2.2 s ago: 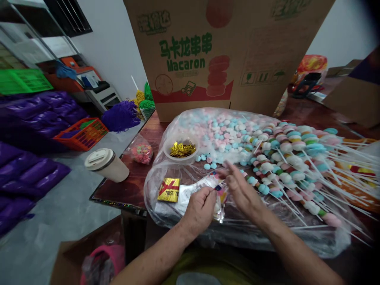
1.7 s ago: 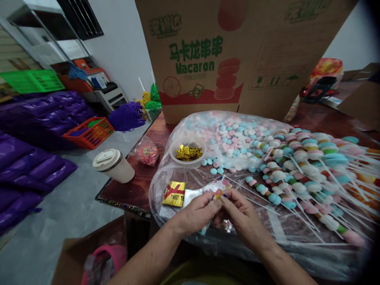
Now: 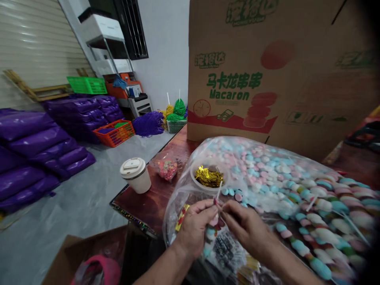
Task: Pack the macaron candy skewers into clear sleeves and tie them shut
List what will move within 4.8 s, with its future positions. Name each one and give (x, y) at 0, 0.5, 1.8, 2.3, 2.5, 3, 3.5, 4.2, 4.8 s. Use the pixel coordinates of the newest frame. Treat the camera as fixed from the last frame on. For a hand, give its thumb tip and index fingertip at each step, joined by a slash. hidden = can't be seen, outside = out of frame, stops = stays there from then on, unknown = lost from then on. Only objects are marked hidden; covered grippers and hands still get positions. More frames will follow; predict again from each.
pastel macaron skewer in clear sleeve: (211, 233) (243, 278) (253, 269) (255, 257) (242, 243) hidden hidden hidden hidden
clear printed candy sleeve: hidden hidden hidden hidden hidden hidden hidden (252, 239) (266, 252)
gold twist tie: (218, 207) (251, 243) hidden (255, 280) hidden hidden hidden hidden hidden
left hand: (219, 210)/(220, 217) (255, 253)/(250, 264) (241, 236)/(238, 228) (259, 263)/(269, 271) (254, 261)/(261, 270) (258, 242)/(246, 235) (249, 222)/(251, 219) (248, 235)/(245, 239) (273, 262)/(264, 261)
right hand: (223, 212)/(226, 222) (258, 255)/(263, 269) outside (258, 280)/outside (251, 272)/outside unknown

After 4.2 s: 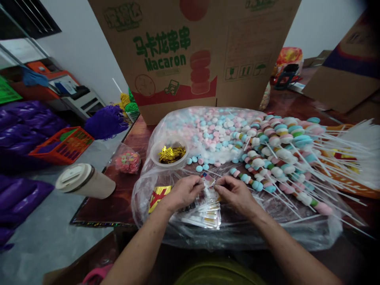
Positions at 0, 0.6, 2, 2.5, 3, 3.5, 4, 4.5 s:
blue and pink macaron skewer: (247, 179) (247, 179) (249, 219) (242, 205) (233, 219) (224, 212) (223, 220) (227, 213)
clear printed candy sleeve: (208, 188) (216, 194) (220, 220) (219, 205) (229, 220) (223, 212) (225, 221) (227, 214)
left hand: (204, 187)/(204, 191) (218, 198)/(215, 200) (214, 215)/(218, 205) (221, 214)/(220, 194) (249, 245)/(233, 225) (242, 239)/(230, 212) (247, 258)/(231, 229) (245, 225)/(236, 208)
right hand: (215, 187)/(215, 188) (219, 191)/(223, 199) (304, 223)/(280, 221) unknown

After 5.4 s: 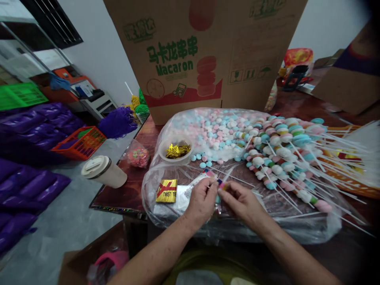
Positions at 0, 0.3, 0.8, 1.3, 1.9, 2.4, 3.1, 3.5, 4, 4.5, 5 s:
blue and pink macaron skewer: (217, 198) (211, 208) (208, 222) (191, 227) (160, 189) (157, 192) (150, 196) (171, 195) (195, 199) (210, 226) (225, 184)
clear printed candy sleeve: (217, 198) (211, 208) (208, 222) (191, 227) (160, 189) (157, 192) (150, 196) (171, 195) (195, 199) (210, 226) (225, 184)
gold twist tie: hidden hidden hidden hidden hidden hidden hidden (174, 179) (198, 182) (208, 198) hidden
left hand: (219, 184)/(217, 187) (223, 199)/(222, 207) (214, 207)/(213, 213) (210, 218)/(209, 227) (164, 185)/(170, 189) (156, 175)/(162, 179) (150, 177)/(155, 181) (176, 178)/(181, 178) (199, 184)/(204, 189) (211, 207)/(216, 192) (197, 179)/(205, 177)
right hand: (221, 192)/(223, 194) (219, 193)/(220, 198) (212, 193)/(213, 200) (212, 212)/(200, 205) (166, 153)/(173, 156) unknown

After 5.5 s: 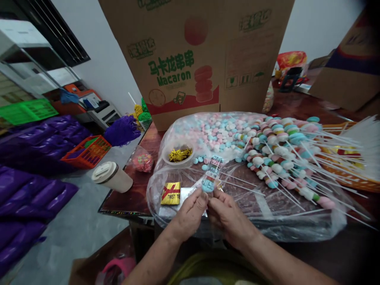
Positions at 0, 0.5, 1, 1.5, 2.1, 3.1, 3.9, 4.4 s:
blue and pink macaron skewer: (210, 178) (236, 194) hidden hidden hidden hidden hidden hidden
clear printed candy sleeve: (210, 178) (236, 194) hidden hidden hidden hidden hidden hidden
clear printed candy sleeve: hidden hidden hidden hidden hidden (231, 189) (225, 192) (206, 183)
gold twist tie packet: (171, 193) (171, 193) (171, 193) (178, 191) (186, 189) stops
left hand: (207, 195)/(217, 192) (235, 219)/(227, 224) (210, 186)/(207, 175) unknown
right hand: (203, 202)/(210, 207) (237, 202)/(232, 197) unknown

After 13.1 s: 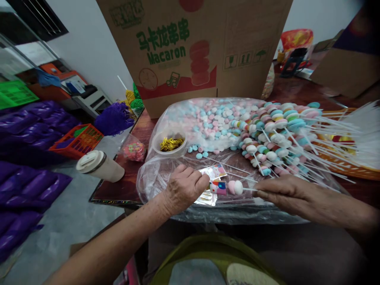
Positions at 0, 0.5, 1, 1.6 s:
pink and white macaron skewer: (221, 188) (214, 197) (222, 200) hidden
clear printed candy sleeve: (214, 187) (212, 197) (220, 200) hidden
left hand: (206, 183)/(204, 183) (220, 221)/(213, 197) (228, 223)/(221, 208) (232, 212)/(229, 202)

